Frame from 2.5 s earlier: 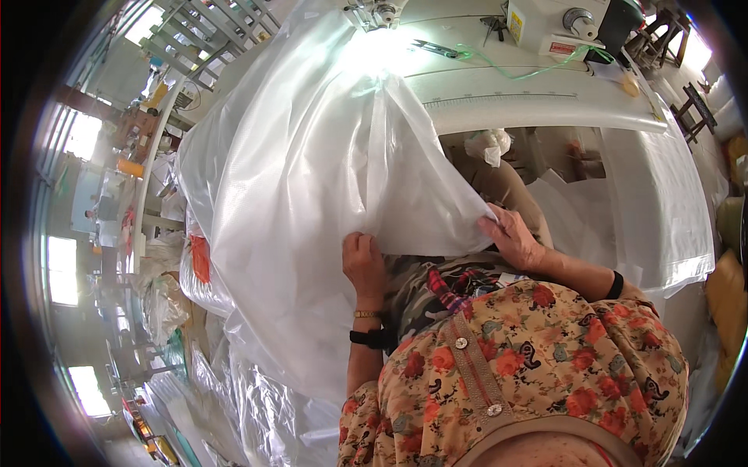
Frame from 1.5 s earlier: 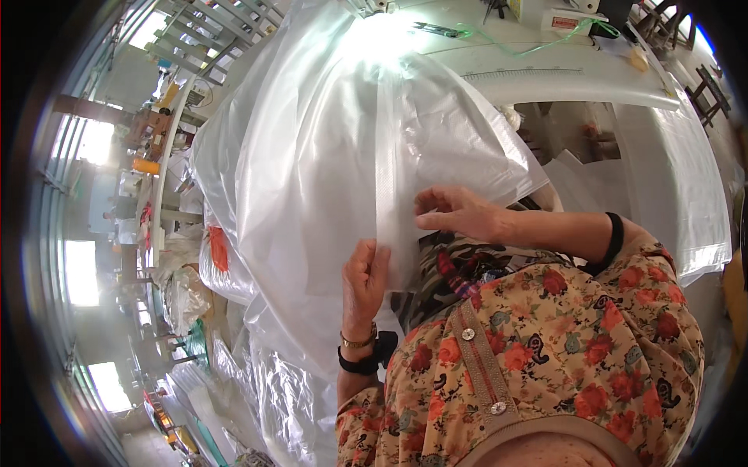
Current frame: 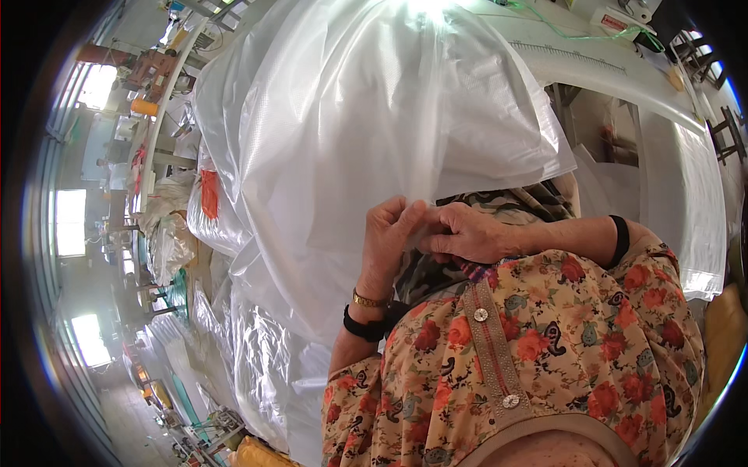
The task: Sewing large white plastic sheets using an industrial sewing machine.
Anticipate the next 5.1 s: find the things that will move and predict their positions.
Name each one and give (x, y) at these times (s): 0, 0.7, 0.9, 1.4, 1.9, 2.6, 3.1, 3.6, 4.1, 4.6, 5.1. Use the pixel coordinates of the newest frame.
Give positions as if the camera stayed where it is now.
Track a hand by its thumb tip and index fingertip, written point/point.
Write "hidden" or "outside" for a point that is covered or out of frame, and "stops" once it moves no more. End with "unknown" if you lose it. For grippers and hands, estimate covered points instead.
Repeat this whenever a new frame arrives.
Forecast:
large white plastic sheet: (368, 140) (364, 139) (361, 141) (340, 160) (345, 166) (336, 173) (335, 181) (333, 180) (328, 93) (328, 99) (330, 130)
left hand: (420, 203)/(420, 220) (412, 213)/(415, 222) (403, 212)/(403, 226) (432, 211)/(431, 212) (414, 212)/(408, 221) (436, 209)/(432, 221) (429, 215)/(431, 217) (412, 207)/(424, 215) (275, 141)/(273, 146) (409, 230)/(407, 238) (445, 236)/(444, 231)
right hand: (427, 243)/(421, 243) (547, 143)/(557, 129) (552, 160)/(557, 154) (475, 193)/(483, 185) (558, 146)/(564, 137) (458, 205)/(460, 198) (451, 213)/(451, 205) (442, 238)/(428, 221) (378, 99)/(375, 100) (366, 195)/(370, 193) (433, 10)/(450, 10)

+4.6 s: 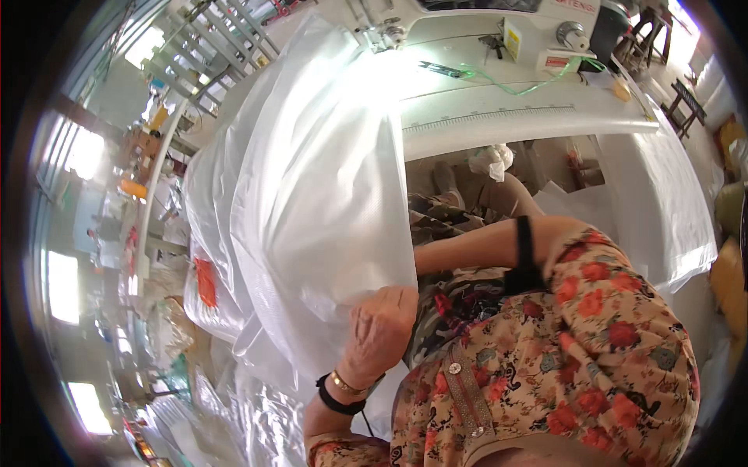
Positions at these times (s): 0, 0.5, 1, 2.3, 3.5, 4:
large white plastic sheet: (316, 193) (322, 221) (322, 225) (311, 208) (307, 209) (306, 203)
left hand: (406, 302)/(406, 309) (438, 302)/(436, 298) (464, 289)/(459, 291) (462, 267)/(461, 263) (447, 215)/(443, 217) (452, 221)/(453, 216)
right hand: (360, 276)/(364, 272) (395, 93)/(409, 89) (411, 93)/(413, 94) (417, 108)/(415, 108) (403, 94)/(409, 83) (418, 117)/(416, 116)

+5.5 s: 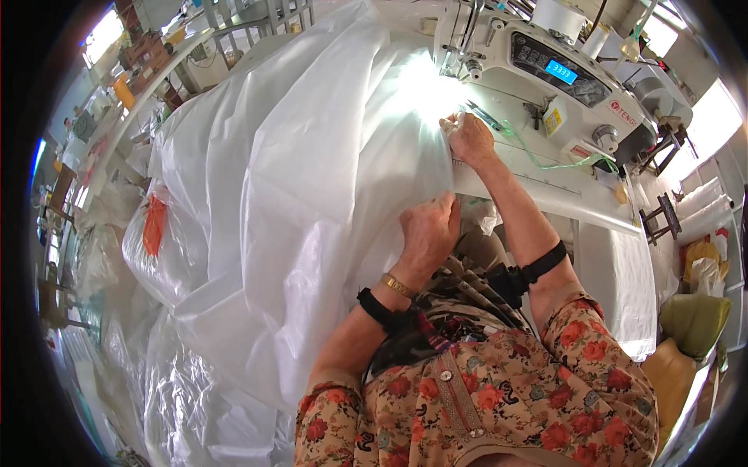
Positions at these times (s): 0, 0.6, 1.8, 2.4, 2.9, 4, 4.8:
large white plastic sheet: (304, 198) (297, 208) (297, 197) (289, 201) stops
left hand: (457, 202)/(449, 209) (464, 201)/(455, 207) (462, 206)/(457, 208) (454, 176)/(447, 181) (420, 228)/(420, 222) (437, 240)/(429, 229) (446, 190)/(441, 189)
right hand: (441, 120)/(449, 126) (442, 132)/(453, 129) (444, 134)/(447, 135) (441, 121)/(449, 121) (446, 137)/(452, 138) (440, 138)/(444, 141) (442, 134)/(443, 142)

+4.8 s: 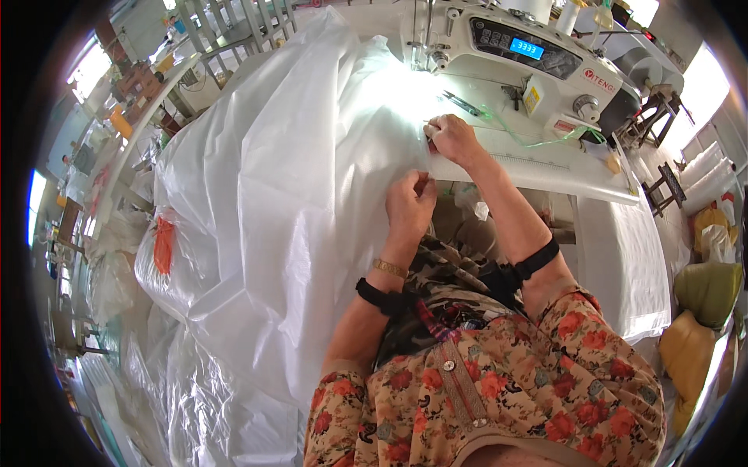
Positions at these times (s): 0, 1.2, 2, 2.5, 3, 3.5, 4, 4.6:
large white plastic sheet: (286, 210) (277, 209) (274, 185) (285, 151) (272, 146) (278, 158) (290, 178) (283, 162)
left hand: (431, 180)/(426, 180) (416, 141)/(423, 130) (415, 138)/(420, 126) (411, 144)/(418, 130) (402, 121)/(409, 110) (404, 129)/(405, 123) (408, 180)/(400, 170) (407, 151)/(406, 146)
right hand: (422, 127)/(426, 135) (434, 149)/(443, 143) (433, 162)/(432, 153) (427, 165)/(426, 148) (417, 145)/(414, 131) (425, 129)/(419, 130) stops

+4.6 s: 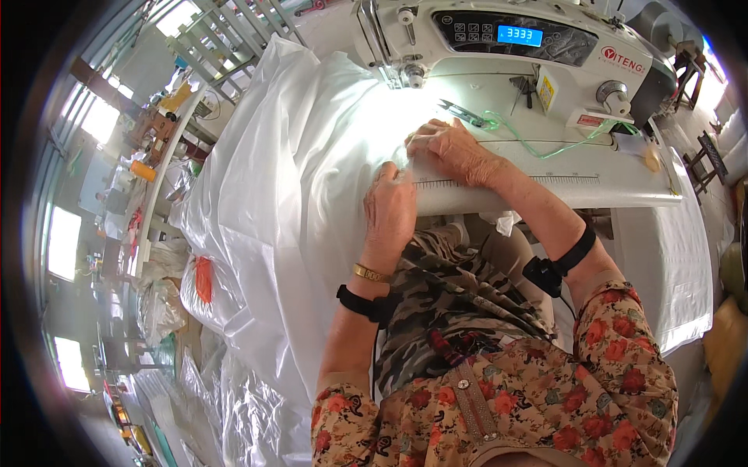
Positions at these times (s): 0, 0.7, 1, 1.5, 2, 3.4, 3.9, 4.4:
large white plastic sheet: (280, 216) (281, 214) (279, 210) (277, 212) (289, 157) (312, 154) (308, 197) (300, 200)
left hand: (405, 181)/(404, 175) (403, 142)/(401, 143) (405, 146)/(402, 141) (407, 136)/(408, 138) (395, 141)/(396, 139) (266, 152)/(276, 162) (205, 263)/(195, 261) (216, 269)/(212, 257)
right hand: (426, 154)/(414, 154) (422, 138)/(417, 131) (423, 140)/(419, 133) (423, 142)/(417, 134) (413, 148)/(414, 141) (418, 149)/(418, 142) (413, 150)/(412, 142) (394, 270)/(403, 255)

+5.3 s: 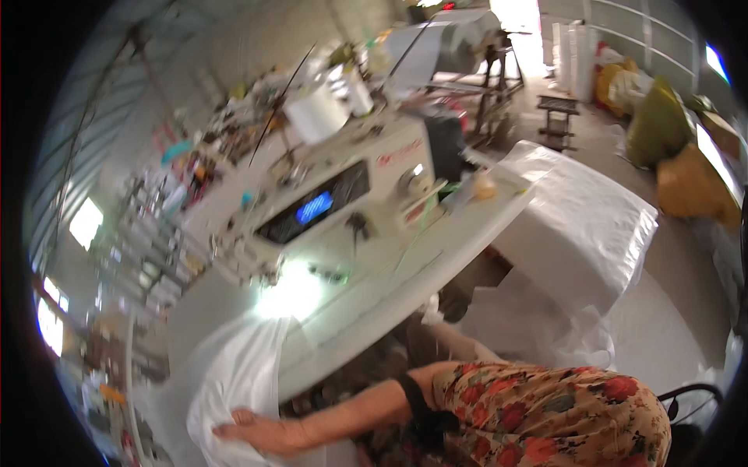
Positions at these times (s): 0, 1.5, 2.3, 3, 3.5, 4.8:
large white plastic sheet: (240, 391) (187, 431) (283, 428) (290, 430) (286, 395) (299, 394)
right hand: (220, 436)/(217, 428) (330, 425)/(330, 434) (295, 298)/(298, 294) (306, 283)/(304, 278) (298, 291)/(294, 281) (381, 402)/(382, 391)

